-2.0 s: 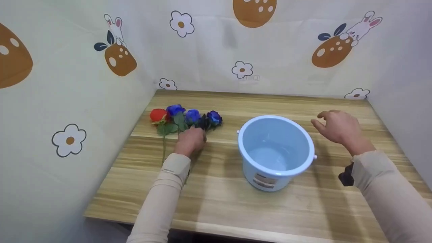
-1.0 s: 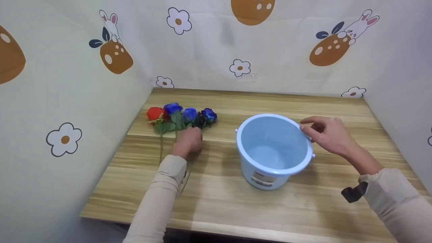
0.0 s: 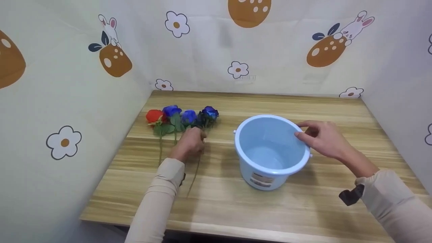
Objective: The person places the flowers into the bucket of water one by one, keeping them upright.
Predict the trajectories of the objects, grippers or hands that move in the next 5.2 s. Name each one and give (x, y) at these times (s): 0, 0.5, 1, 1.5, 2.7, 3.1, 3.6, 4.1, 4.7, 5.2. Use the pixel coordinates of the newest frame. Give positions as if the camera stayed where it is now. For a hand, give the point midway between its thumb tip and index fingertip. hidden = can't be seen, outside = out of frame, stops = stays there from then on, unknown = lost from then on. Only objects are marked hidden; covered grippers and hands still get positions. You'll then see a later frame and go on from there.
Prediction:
dark blue and turquoise rose: (208, 120) (216, 105) (215, 87) (219, 69) (253, 59) (277, 72) (287, 86) (292, 96) (296, 105) (304, 110)
left hand: (198, 147) (213, 132) (216, 117) (224, 105) (264, 96) (280, 113) (285, 128) (288, 137) (288, 143) (291, 144)

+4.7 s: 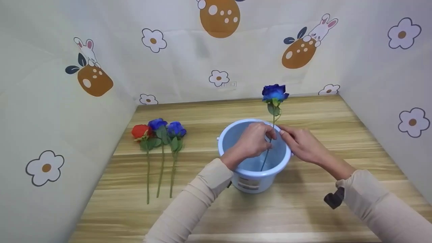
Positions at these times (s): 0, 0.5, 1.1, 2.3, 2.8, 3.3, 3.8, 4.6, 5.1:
dark blue and turquoise rose: (274, 107) (282, 111) stops
bright blue rose: (176, 137) (176, 137) (176, 137) (176, 137) (176, 137) (176, 137) (176, 137) (176, 137) (162, 138)
left hand: (271, 144) (273, 145) (269, 142) (193, 130) (174, 149) (170, 159) (176, 160) (174, 162) (172, 165)

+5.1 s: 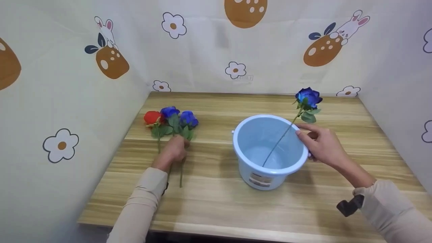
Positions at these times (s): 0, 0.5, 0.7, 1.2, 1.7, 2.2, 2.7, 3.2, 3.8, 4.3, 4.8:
bright blue rose: (188, 126) (192, 118) (195, 112) (199, 95) (199, 89) (196, 81) (195, 77) (196, 75) (219, 73) (254, 89) (269, 103)
left hand: (183, 154) (187, 143) (192, 138) (201, 125) (205, 119) (208, 113) (209, 107) (214, 104) (237, 110) (255, 127) (264, 138)

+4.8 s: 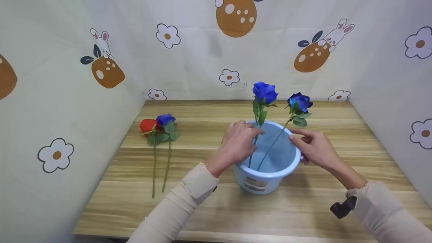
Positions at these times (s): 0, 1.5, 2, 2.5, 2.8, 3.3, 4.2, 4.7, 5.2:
bright blue rose: (262, 108) (264, 120) stops
left hand: (258, 142) (260, 149) (234, 130) (197, 132) (180, 138) (166, 149) (168, 159) stops

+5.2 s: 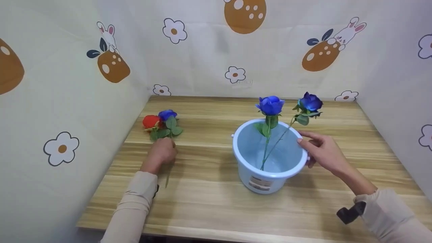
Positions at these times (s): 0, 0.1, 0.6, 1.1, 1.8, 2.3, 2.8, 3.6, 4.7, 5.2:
bright blue rose: (170, 122) (170, 122) (170, 122) (181, 114) (198, 96) (210, 83) (219, 71) (243, 78) (251, 100) (243, 102)
left hand: (169, 156) (170, 156) (168, 157) (178, 143) (198, 132) (211, 121) (225, 114) (251, 123) (253, 142) (252, 148)

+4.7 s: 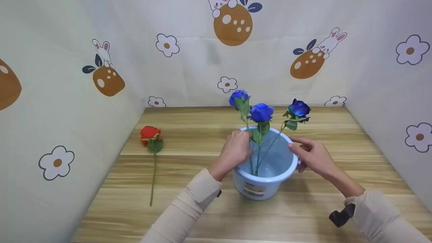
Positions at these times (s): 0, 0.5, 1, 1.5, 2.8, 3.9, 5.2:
left hand: (246, 149) (245, 154) (249, 162) (250, 164) (220, 136) (166, 146) (155, 161)

